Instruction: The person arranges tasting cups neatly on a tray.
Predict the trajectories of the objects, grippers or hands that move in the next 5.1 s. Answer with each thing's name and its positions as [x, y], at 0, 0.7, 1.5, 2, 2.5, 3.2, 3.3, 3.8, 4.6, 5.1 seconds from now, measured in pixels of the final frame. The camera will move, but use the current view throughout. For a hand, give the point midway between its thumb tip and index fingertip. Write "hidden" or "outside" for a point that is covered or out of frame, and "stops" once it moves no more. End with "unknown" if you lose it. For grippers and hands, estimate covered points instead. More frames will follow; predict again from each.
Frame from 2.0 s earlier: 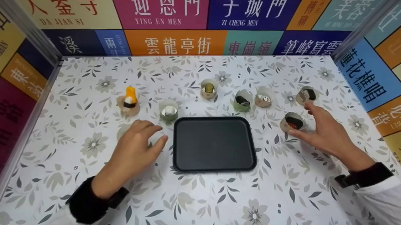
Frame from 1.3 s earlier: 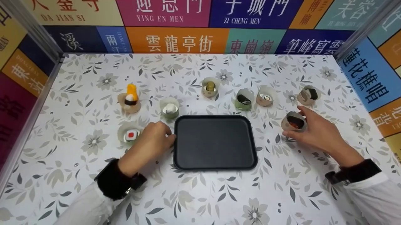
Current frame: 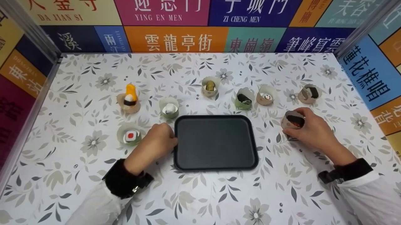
paper cup with red roe sushi: [293, 121] [286, 118] [263, 114] [249, 117] [245, 118] [244, 119] [244, 119] [243, 121] stops
right hand: [292, 118] [285, 115] [263, 112] [250, 115] [246, 116] [244, 117] [244, 118] [243, 119] [267, 104] [293, 97]

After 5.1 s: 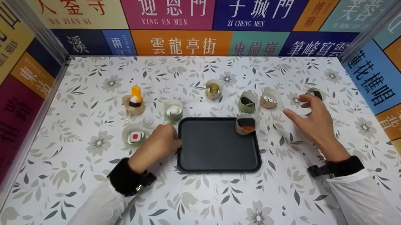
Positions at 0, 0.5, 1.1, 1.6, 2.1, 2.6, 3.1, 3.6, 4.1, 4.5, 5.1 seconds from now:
paper cup with seaweed-banded grey nigiri: [314, 95] [314, 95] [313, 97] [312, 97] [313, 97] [314, 95] [310, 93] [297, 93] [279, 95] [267, 97] [238, 110]
right hand: [296, 101] [316, 96] [319, 91] [314, 92] [313, 94] [315, 93] [309, 90] [296, 90] [277, 93] [263, 95] [237, 107]

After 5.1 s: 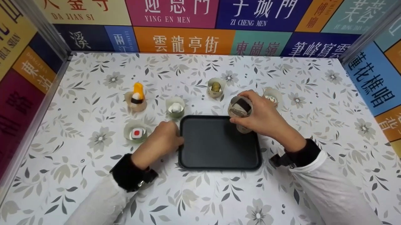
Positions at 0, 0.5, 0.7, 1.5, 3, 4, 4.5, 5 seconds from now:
paper cup with seaweed-banded grey nigiri: [240, 108] [229, 115] [228, 116] [226, 122] stops
right hand: [239, 106] [229, 114] [228, 115] [228, 122] [261, 101] [280, 91] [274, 92] [272, 95]

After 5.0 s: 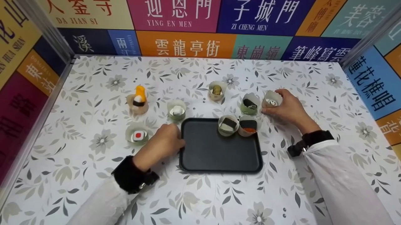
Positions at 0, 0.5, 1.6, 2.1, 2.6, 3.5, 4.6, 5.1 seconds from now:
paper cup with smiley-face sushi: [271, 101] [272, 101] [274, 93] [260, 92] [236, 99] [210, 117] [208, 124] [208, 125]
right hand: [273, 98] [273, 98] [273, 92] [259, 91] [235, 97] [209, 117] [210, 124] [210, 123]

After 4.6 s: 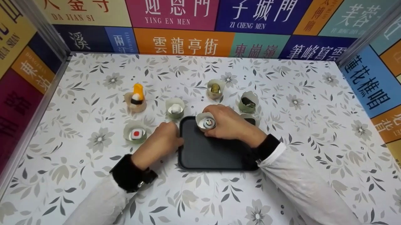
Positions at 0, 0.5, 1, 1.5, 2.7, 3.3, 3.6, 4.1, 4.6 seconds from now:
green paper cup with dark seaweed sushi: [248, 102] [248, 102] [248, 102] [248, 102] [248, 101] [248, 101] [250, 100] [250, 95] [237, 94]
right hand: [209, 122] [209, 122] [221, 107] [247, 99] [252, 97] [248, 97] [251, 96] [250, 92] [237, 90]

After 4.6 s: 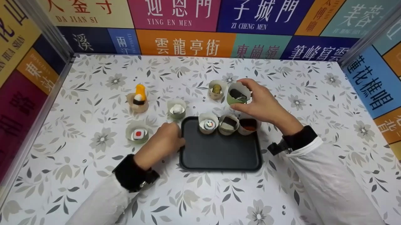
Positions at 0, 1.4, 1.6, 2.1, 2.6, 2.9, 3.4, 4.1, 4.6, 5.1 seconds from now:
green paper cup with dark seaweed sushi: [238, 94] [192, 112] [190, 113] [184, 115] [186, 119] [188, 121] stops
right hand: [238, 91] [193, 110] [190, 112] [186, 114] [189, 118] [191, 119] [192, 119] [225, 98] [261, 102] [267, 130]

